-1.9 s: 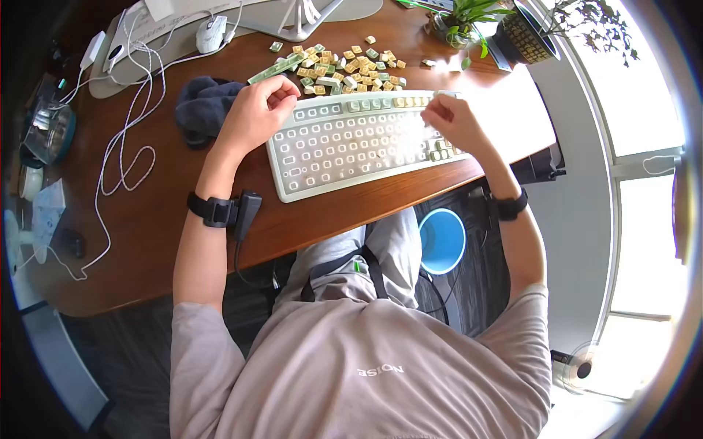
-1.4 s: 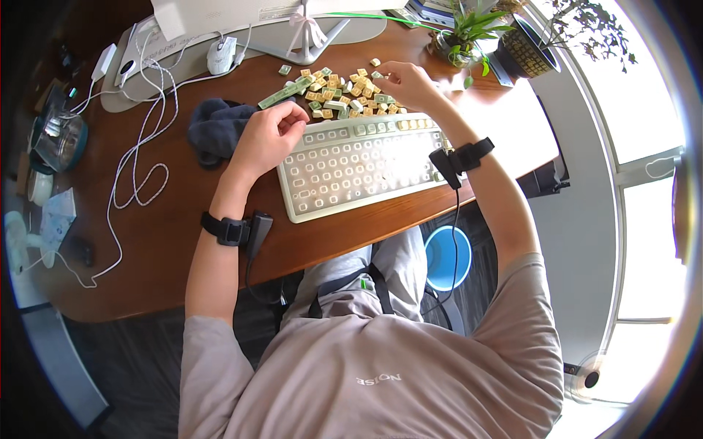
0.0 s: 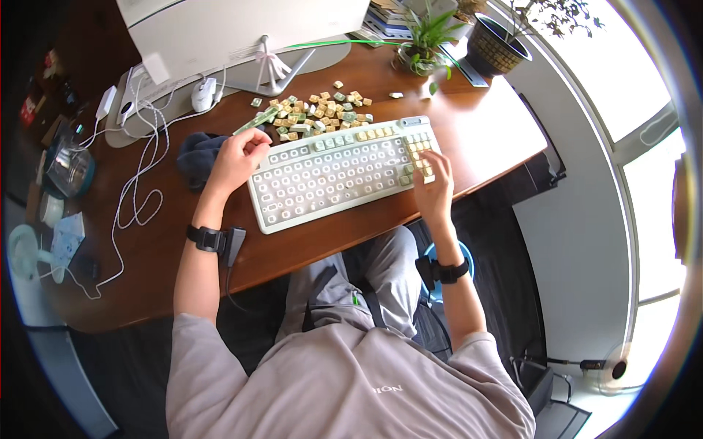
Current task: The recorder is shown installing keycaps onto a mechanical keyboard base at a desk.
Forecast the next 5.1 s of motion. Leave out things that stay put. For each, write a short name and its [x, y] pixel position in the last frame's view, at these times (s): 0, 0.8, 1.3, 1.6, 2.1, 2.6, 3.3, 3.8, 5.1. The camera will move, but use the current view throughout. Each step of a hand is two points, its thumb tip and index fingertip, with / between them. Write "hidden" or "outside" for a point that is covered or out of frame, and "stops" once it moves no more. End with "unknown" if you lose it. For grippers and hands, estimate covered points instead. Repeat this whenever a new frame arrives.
pale green mechanical keyboard: [346, 172] [346, 172] [337, 194] stops
left hand: [266, 146]/[267, 146] [272, 155]/[270, 151] [286, 172]/[279, 164] stops
right hand: [418, 171]/[423, 152] [423, 168]/[440, 156] [418, 179]/[432, 158] [333, 168]/[323, 149] [317, 173]/[313, 162] [317, 170]/[315, 159] [321, 164]/[317, 156] [326, 168]/[326, 159] [310, 170]/[319, 160]

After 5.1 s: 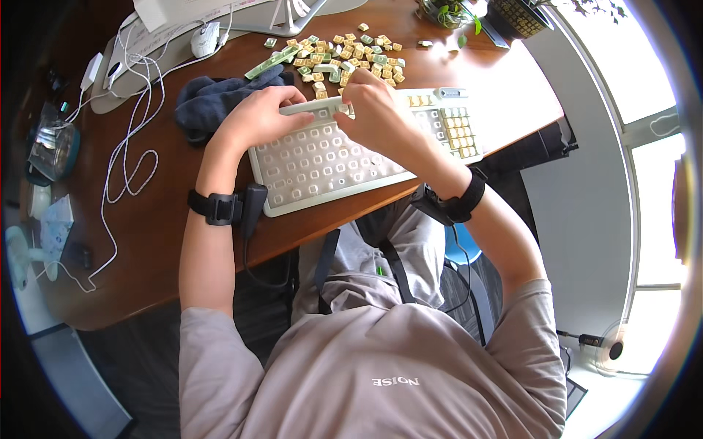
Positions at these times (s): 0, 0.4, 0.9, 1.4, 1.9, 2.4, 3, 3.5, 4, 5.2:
right hand: [338, 116]/[349, 105] [340, 113]/[352, 103] [344, 115]/[350, 103] [344, 115]/[345, 102] [352, 120]/[336, 107] [357, 119]/[343, 109] [353, 117]/[339, 111] [352, 115]/[345, 107] [352, 113]/[342, 106] [354, 109]/[340, 107]

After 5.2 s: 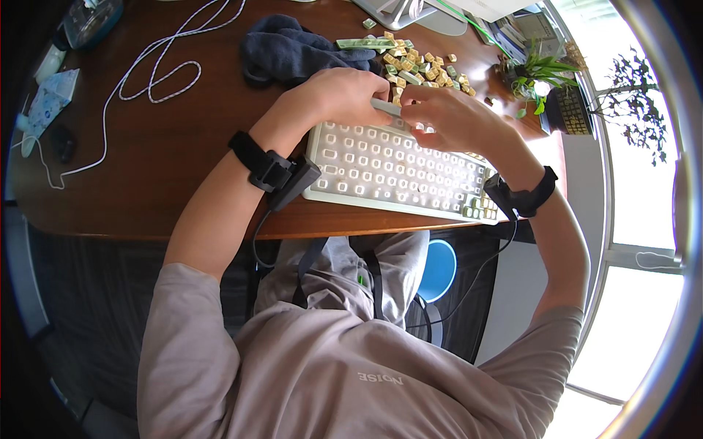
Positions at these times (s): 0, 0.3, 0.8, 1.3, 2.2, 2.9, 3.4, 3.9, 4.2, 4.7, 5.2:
right hand: [421, 130]/[410, 122] [418, 132]/[406, 126] [415, 137]/[413, 125] [413, 134]/[416, 128] [413, 134]/[406, 126] [417, 137]/[419, 129] [418, 135]/[420, 127] [416, 128]/[410, 124] [425, 130]/[429, 123] [465, 157]/[458, 157] [426, 152]/[421, 128]

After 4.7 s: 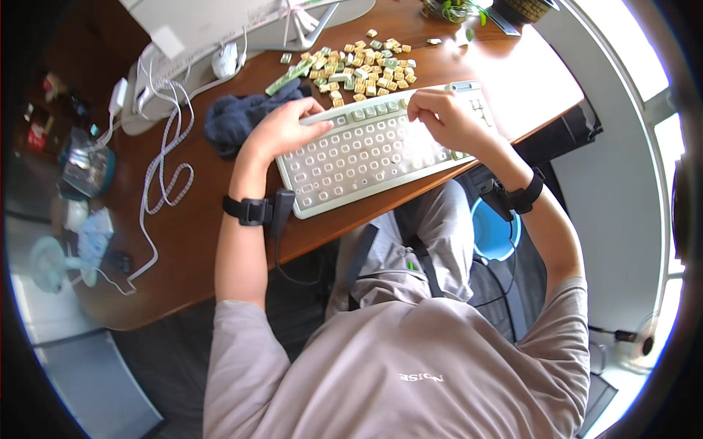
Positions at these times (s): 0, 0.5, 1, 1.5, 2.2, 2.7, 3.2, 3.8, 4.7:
left hand: [329, 126]/[319, 122] [326, 132]/[320, 109] [343, 122]/[349, 110] [344, 122]/[350, 110] [344, 118]/[349, 109] [341, 121]/[347, 110] [341, 123]/[354, 107] [343, 118]/[350, 109] [343, 115]/[348, 105]
right hand: [420, 109]/[414, 114] [387, 127]/[368, 111] [387, 132]/[363, 119] [381, 131]/[358, 119] [379, 131]/[358, 121] [379, 131]/[357, 121] [380, 129]/[359, 120] stops

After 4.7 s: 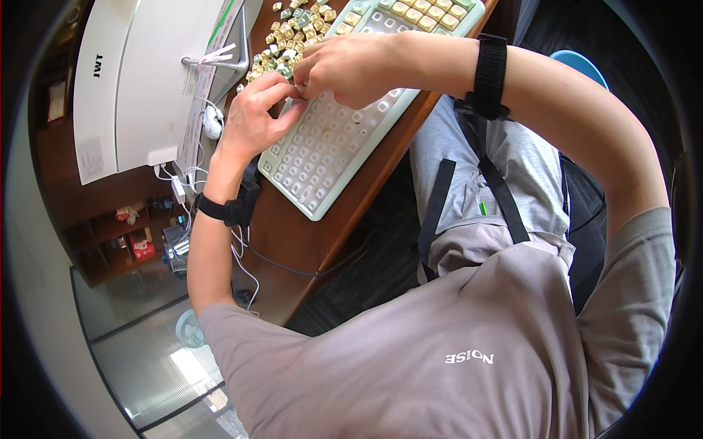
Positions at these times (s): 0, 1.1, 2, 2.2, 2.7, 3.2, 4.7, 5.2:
left hand: [298, 106]/[295, 94] [301, 105]/[296, 95] [299, 99]/[287, 96] [299, 97]/[288, 92] [292, 98]/[286, 100] [279, 101]/[280, 99] [253, 172]/[242, 157] [243, 168]/[240, 174]
right hand: [343, 84]/[313, 96] [339, 86]/[319, 93] [330, 84]/[316, 87] [332, 83]/[321, 88] [313, 88]/[307, 94] [326, 88]/[316, 93] [342, 75]/[314, 89] [343, 78]/[313, 89]

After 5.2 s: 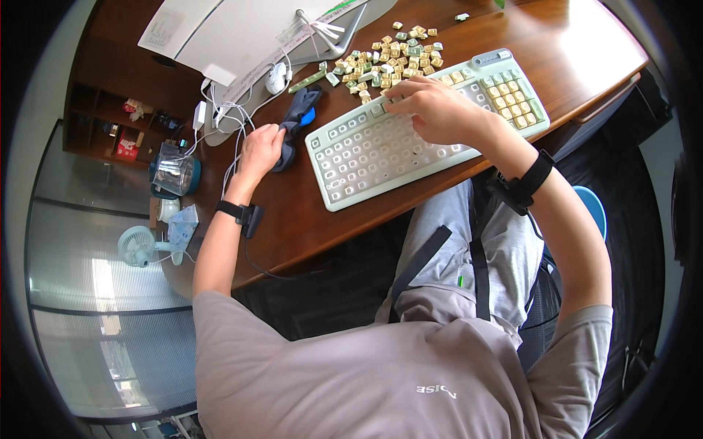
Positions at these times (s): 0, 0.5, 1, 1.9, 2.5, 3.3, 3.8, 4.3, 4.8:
dark grey and blue cloth: [294, 123] [277, 137] [278, 153] [289, 159] [292, 168] stops
left hand: [281, 134]/[275, 136] [247, 126]/[246, 125] [264, 131]/[265, 125] [281, 142]/[280, 140] [284, 130]/[274, 136] [359, 113]/[365, 94] [372, 121]/[376, 105] stops

